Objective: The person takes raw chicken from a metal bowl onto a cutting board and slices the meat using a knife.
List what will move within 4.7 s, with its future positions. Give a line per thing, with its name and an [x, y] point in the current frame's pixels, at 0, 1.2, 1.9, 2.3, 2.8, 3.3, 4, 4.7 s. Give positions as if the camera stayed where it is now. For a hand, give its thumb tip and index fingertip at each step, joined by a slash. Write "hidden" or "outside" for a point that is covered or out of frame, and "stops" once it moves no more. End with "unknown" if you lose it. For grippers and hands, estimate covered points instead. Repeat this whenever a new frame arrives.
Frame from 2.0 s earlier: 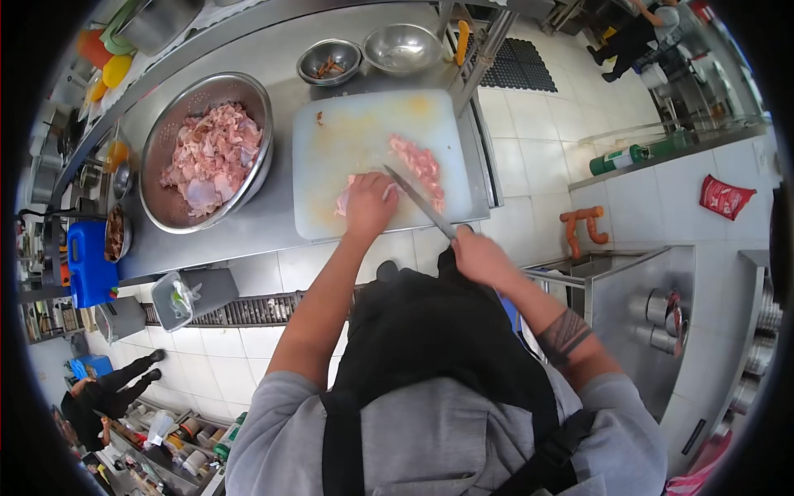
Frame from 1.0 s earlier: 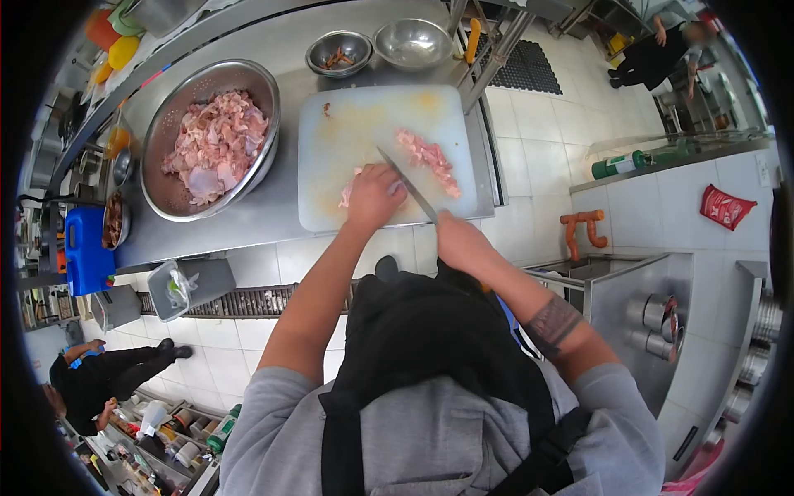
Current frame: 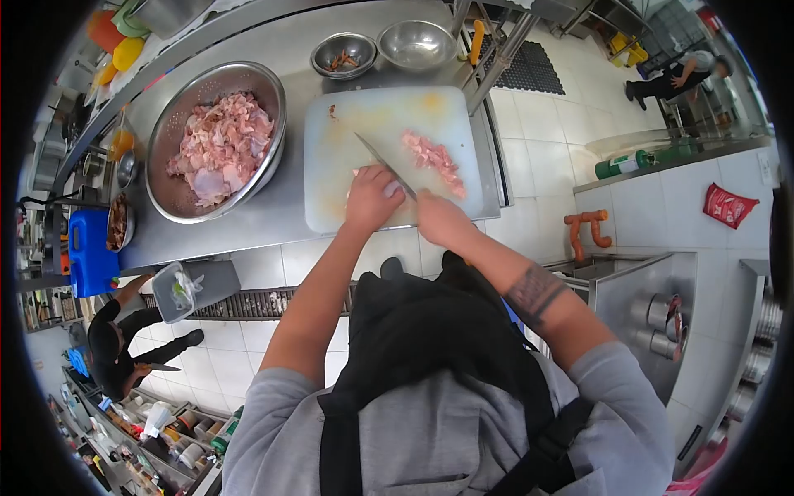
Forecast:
chef's knife with yellow handle: [402, 184] [417, 203] [422, 205] [441, 194] [419, 207] [407, 195] [425, 215] [427, 197]
left hand: [399, 191]/[394, 180] [381, 183]/[378, 170] [381, 184]/[376, 171] [377, 186]/[373, 173] [383, 190]/[380, 177] [380, 185]/[376, 174] stops
right hand: [426, 212]/[426, 205] [446, 230]/[447, 226] [450, 234]/[451, 226] [462, 223]/[470, 219] [444, 233]/[448, 228] [434, 220]/[435, 214] [451, 240]/[452, 234] [454, 221]/[452, 211]

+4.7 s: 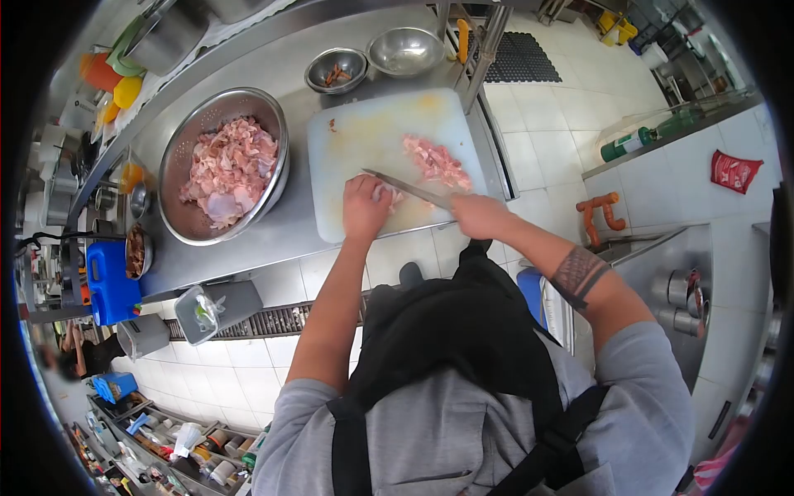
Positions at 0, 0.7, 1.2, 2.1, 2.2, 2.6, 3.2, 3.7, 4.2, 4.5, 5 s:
chef's knife with yellow handle: [432, 198] [459, 176] [444, 194] [454, 198] [452, 198] [452, 197] [452, 208] [443, 199] [458, 209] [457, 207] [411, 184]
raw chicken piece: [378, 197] [379, 194] [375, 188] [373, 197] [377, 198] [398, 187] stops
left hand: [383, 191]/[379, 182] [382, 188]/[381, 179] [435, 168]/[440, 156] [369, 186]/[356, 180] [379, 191]/[364, 184] [405, 175]/[391, 169] [401, 190]/[397, 179] [401, 192]/[397, 178] [394, 196]/[391, 183] [401, 191]/[398, 181] [404, 193]/[400, 183]
right hand: [461, 218]/[458, 209] [464, 193]/[472, 183] [468, 216]/[470, 196] [468, 217]/[475, 218] [469, 216]/[475, 216] [467, 217]/[475, 219] [480, 228]/[485, 226] [472, 218]/[473, 215] [488, 226]/[489, 222] [486, 222]/[490, 220] [436, 206]/[436, 201]

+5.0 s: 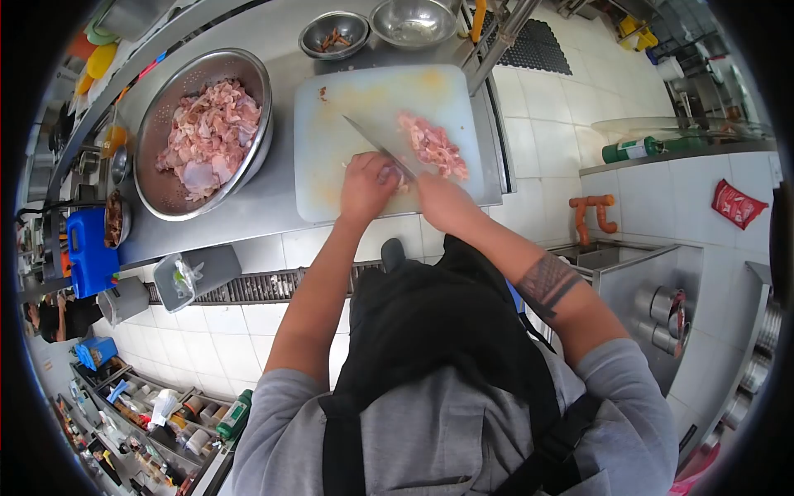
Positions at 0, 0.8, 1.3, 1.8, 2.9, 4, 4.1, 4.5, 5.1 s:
chef's knife with yellow handle: [402, 166] [404, 174] [454, 202] [397, 175] [419, 206] [424, 216] [419, 210] [378, 175] [416, 218]
raw chicken piece: [385, 175] [383, 176] [372, 178] [374, 178] [365, 182] [362, 186] [362, 185] [360, 185] [352, 194]
left hand: [393, 175]/[390, 165] [390, 177]/[388, 167] [374, 171]/[369, 164] [382, 176]/[381, 165] [369, 177]/[367, 166] [368, 183]/[363, 171] [369, 181]/[365, 170] [367, 183]/[363, 176] [359, 193]/[355, 177]
right hand: [427, 193]/[427, 188] [428, 201]/[430, 196] [476, 229]/[484, 226] [421, 202]/[421, 194] [442, 228]/[454, 228] [455, 241]/[460, 238] [446, 236]/[450, 232] [405, 199]/[406, 193] [441, 242]/[453, 239]

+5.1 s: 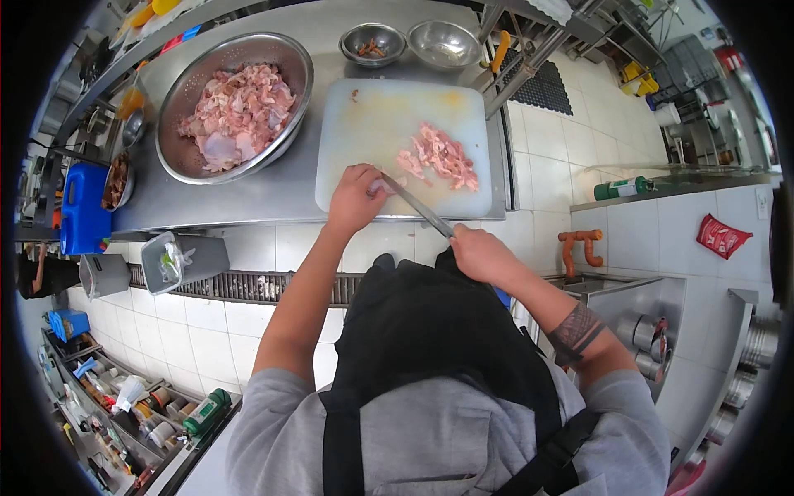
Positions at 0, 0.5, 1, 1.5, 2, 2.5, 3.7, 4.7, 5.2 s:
chef's knife with yellow handle: [432, 218] [396, 187] [452, 206] [440, 212] [428, 201] [433, 212] [388, 174] [380, 175] [421, 210]
right hand: [454, 242]/[464, 242] [420, 213]/[420, 208] [466, 228]/[474, 229] [457, 233]/[466, 233] [451, 225]/[451, 221] [453, 236]/[458, 235] [409, 201]/[410, 196] [401, 205]/[401, 196] [441, 230]/[448, 230]

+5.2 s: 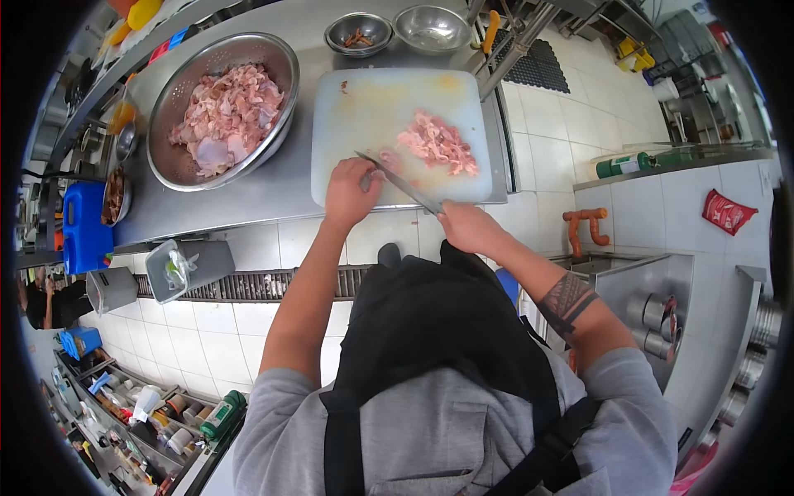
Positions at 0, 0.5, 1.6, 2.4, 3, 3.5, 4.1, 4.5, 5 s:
chef's knife with yellow handle: [419, 198] [404, 187] [463, 154] [387, 159] [426, 159] [496, 193] [486, 195] [505, 207] [502, 198]
pile of sliced chicken strips: [438, 143] [438, 143] [418, 162] [374, 121] [234, 101] stops
boneless raw chicken thigh: hidden hidden hidden [207, 152] [218, 152] [200, 145] [324, 115] [390, 150] [427, 136]
left hand: [376, 176]/[373, 170] [377, 177]/[378, 170] [426, 180]/[383, 125] [388, 119]/[375, 103] [221, 144]/[197, 140] [190, 130]/[198, 123] [318, 112]/[340, 82] [377, 152]/[366, 136] [419, 101]/[417, 84]
right hand: [442, 217]/[449, 217] [430, 210]/[427, 203] [482, 183]/[485, 181] [385, 178]/[385, 188] [428, 181]/[428, 184] [495, 214]/[494, 221] [488, 217]/[487, 224] [502, 228]/[502, 238] [502, 223]/[500, 231]

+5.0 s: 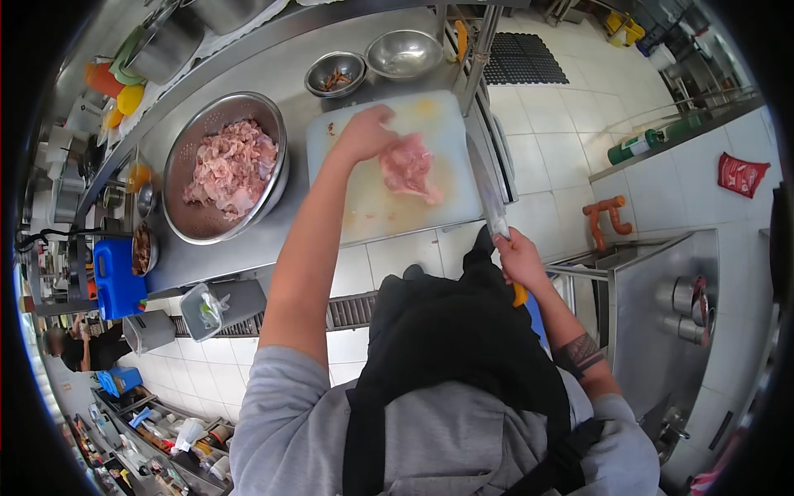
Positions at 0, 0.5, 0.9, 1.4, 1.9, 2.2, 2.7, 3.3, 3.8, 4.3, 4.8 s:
chef's knife with yellow handle: [494, 212] [453, 211] [444, 206] [407, 215] [434, 244] [425, 241] [419, 223] [372, 198] [374, 214] [446, 253] [472, 230]
boneless raw chicken thigh: [408, 165] [407, 173] [407, 173] [399, 186] [391, 192] [377, 188] [373, 193] [371, 192] [376, 191] [372, 197] [377, 192]
left hand: [393, 134]/[390, 116] [392, 185]/[387, 174] [385, 169]/[377, 169] [380, 202]/[374, 209] [359, 206]/[357, 205] [355, 211]/[349, 208] [357, 210]/[357, 203] [351, 211]/[348, 198] [351, 205]/[349, 197] [345, 211]/[345, 206] [361, 184]/[352, 184]
right hand: [496, 237]/[497, 245] [464, 229]/[469, 229] [450, 219]/[455, 224] [419, 230]/[425, 225] [459, 262]/[463, 256] [442, 254]/[451, 250] [433, 237]/[440, 232] [384, 215]/[390, 203] [390, 231]/[396, 223] [472, 264]/[483, 259] [488, 249]/[497, 246]

